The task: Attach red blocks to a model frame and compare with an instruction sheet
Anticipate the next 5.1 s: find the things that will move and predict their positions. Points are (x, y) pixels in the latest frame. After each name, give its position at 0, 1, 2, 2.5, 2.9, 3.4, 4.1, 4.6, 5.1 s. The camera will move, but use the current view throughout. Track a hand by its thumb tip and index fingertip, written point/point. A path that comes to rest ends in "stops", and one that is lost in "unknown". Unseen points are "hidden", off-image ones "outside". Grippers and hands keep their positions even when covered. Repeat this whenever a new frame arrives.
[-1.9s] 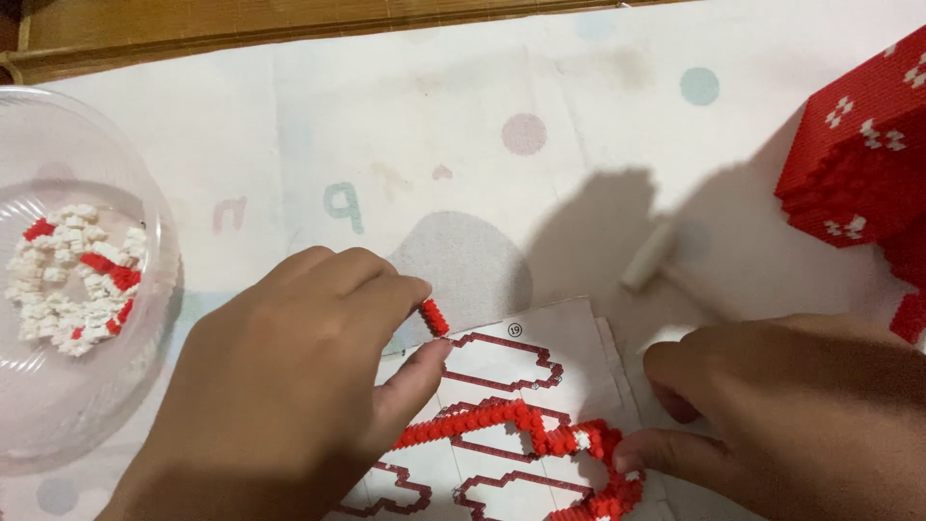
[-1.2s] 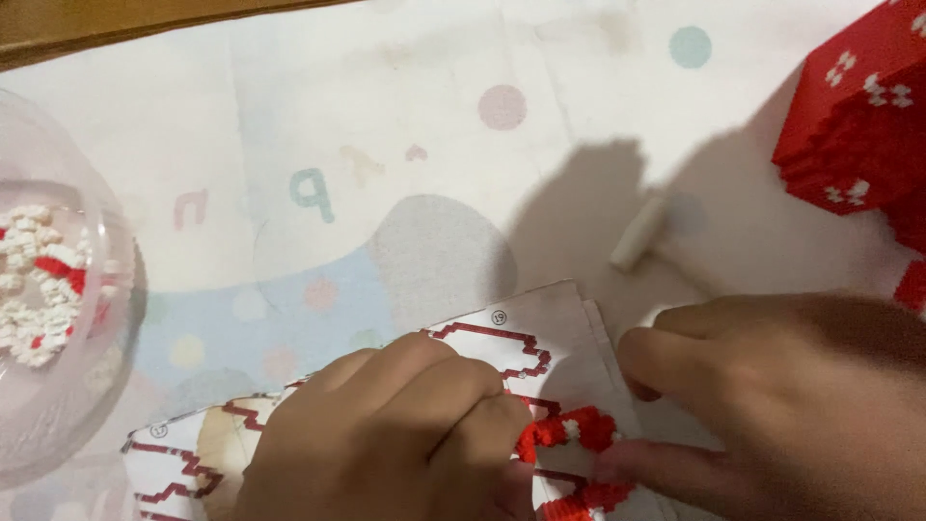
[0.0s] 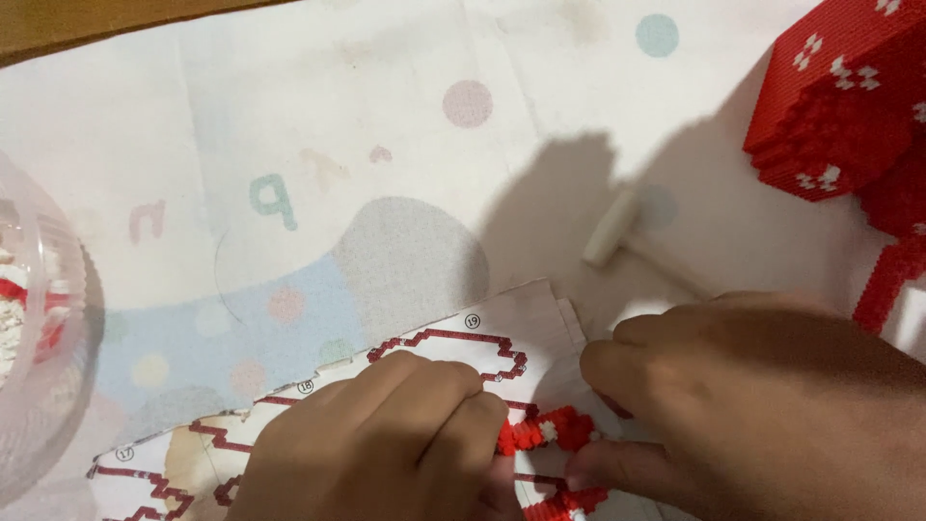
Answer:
left hand: (451, 461)/(445, 478) (471, 455)/(463, 464) (476, 445)/(477, 419) (489, 456)/(478, 448) (486, 454)/(484, 443) (490, 454)/(489, 431) (475, 460)/(462, 475) (477, 450)/(477, 454) (460, 460)/(476, 455)
right hand: (572, 478)/(667, 432) (576, 481)/(659, 428) (572, 484)/(660, 431) (573, 482)/(654, 425) stops

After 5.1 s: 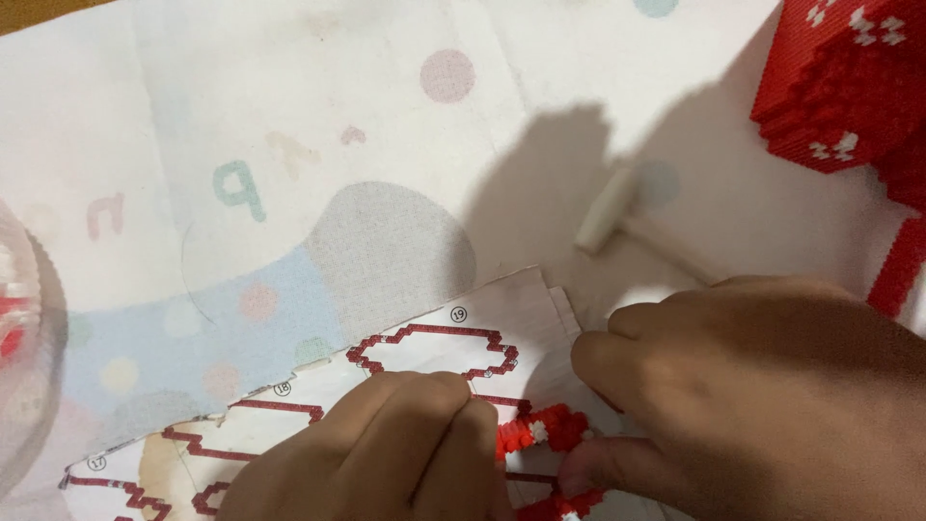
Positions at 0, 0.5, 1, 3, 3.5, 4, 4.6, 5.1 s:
red and white block model frame: (521, 434) (524, 433) (527, 432) (400, 421) (422, 411) (430, 412) stops
left hand: (444, 467)/(461, 461) (462, 467)/(469, 456) (476, 466)/(480, 444) outside/(411, 342) outside/(430, 321) outside/(441, 324) stops

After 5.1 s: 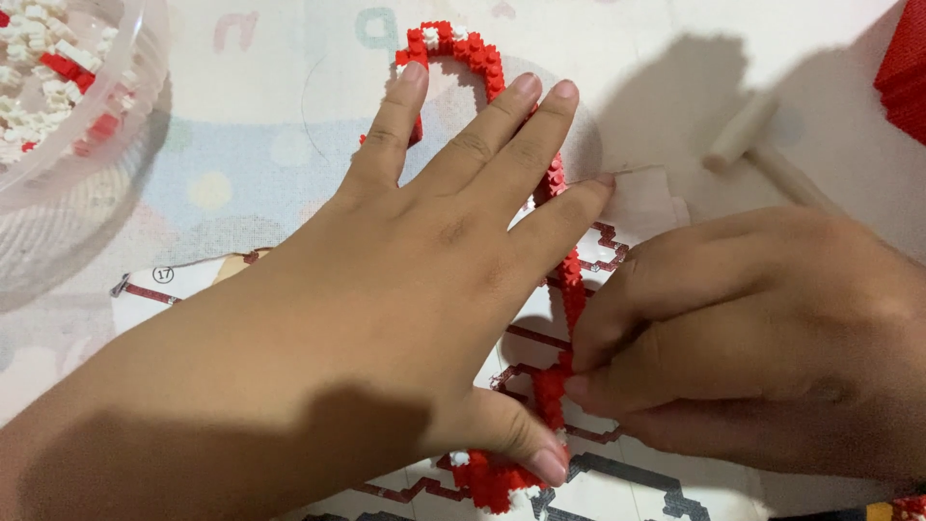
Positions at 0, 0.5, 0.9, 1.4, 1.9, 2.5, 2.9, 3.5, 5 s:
left hand: (563, 491)/(594, 185) (562, 494)/(593, 186) (555, 482)/(596, 186) (528, 451)/(594, 191) (558, 473)/(594, 183) (506, 424)/(602, 185) (551, 460)/(602, 184) (567, 491)/(603, 182) (479, 391)/(595, 183)
right hand: (582, 399)/(597, 398) (585, 404)/(589, 400) (587, 400)/(595, 399) (578, 388)/(624, 406) (597, 430)/(635, 431) (593, 377)/(690, 433) (580, 383)/(611, 397) (578, 374)/(559, 393) (533, 405)/(624, 429)

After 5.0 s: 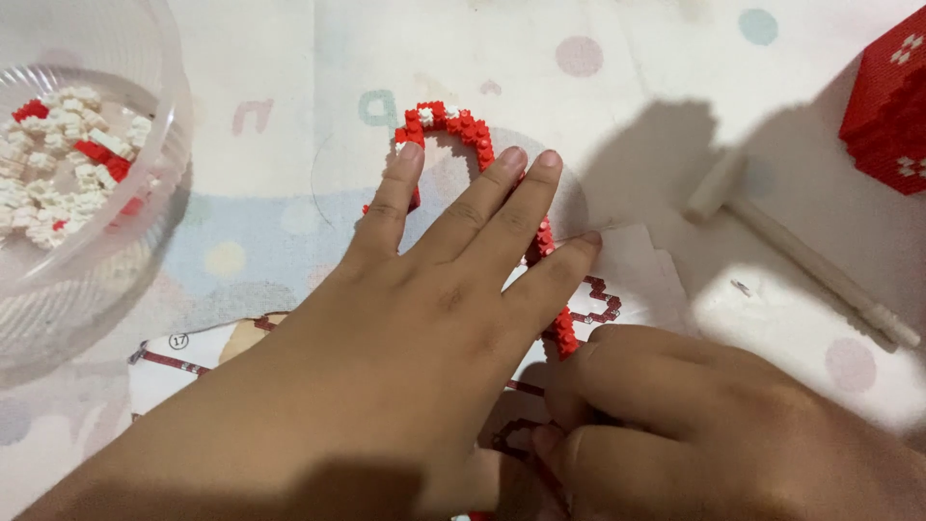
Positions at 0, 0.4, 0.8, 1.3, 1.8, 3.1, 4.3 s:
red and white block model frame: (561, 330) (559, 330) (558, 328) (542, 255) (530, 353) (573, 380) (531, 357)
left hand: (478, 448)/(576, 247) outside/(582, 248) (532, 438)/(586, 254) (499, 439)/(586, 270) (530, 441)/(589, 267) (509, 408)/(543, 409) (575, 284)/(577, 298)
right hand: (526, 468)/(616, 490) (573, 454)/(527, 426) (569, 463)/(574, 465) (575, 488)/(610, 505) (589, 482)/(602, 494) (670, 232)/(680, 260) (610, 296)/(583, 314)

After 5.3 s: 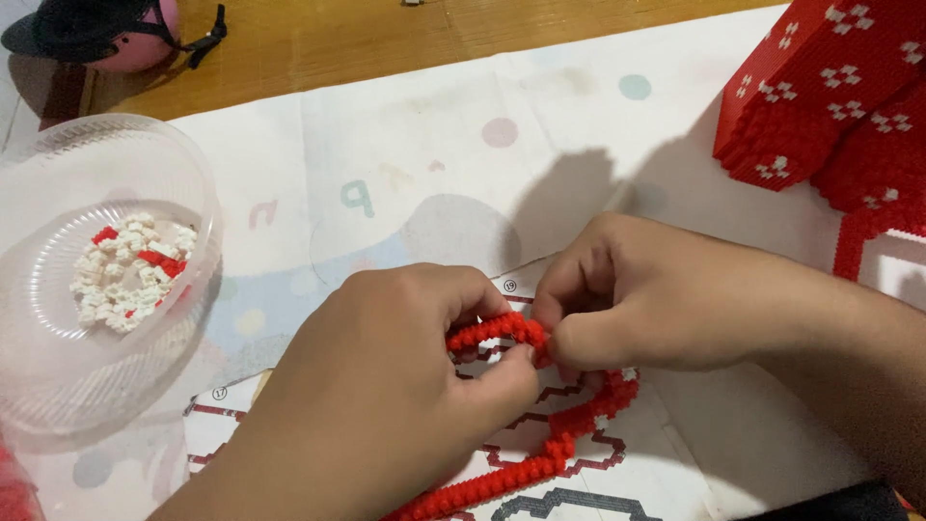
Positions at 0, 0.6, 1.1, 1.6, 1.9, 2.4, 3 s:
red and white block model frame: (499, 405) (487, 422) (528, 412) (528, 404) (528, 401) (526, 394) (519, 398)
left hand: (515, 363)/(506, 374) (498, 364)/(502, 390) (514, 389)/(516, 394) (490, 406)/(469, 414) (501, 415)/(469, 383) (483, 398)/(466, 385) (498, 321)/(460, 306)
right hand: (566, 351)/(558, 389) (562, 310)/(544, 347) (574, 284)/(567, 325) (578, 251)/(583, 285) (583, 238)/(587, 271) (573, 242)/(573, 266) (566, 233)/(560, 252)

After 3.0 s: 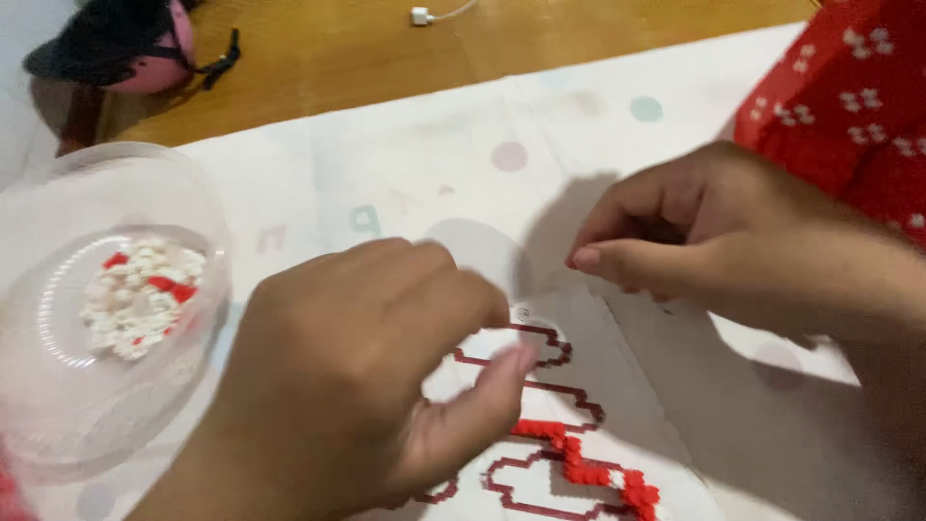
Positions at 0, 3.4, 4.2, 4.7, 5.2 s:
red and white block model frame: (543, 441) hidden hidden (446, 426) (449, 428)
left hand: (520, 357)/(480, 341) (73, 281)/(111, 256) (79, 322)/(114, 292) (94, 294)/(134, 276) (257, 229)/(289, 222)

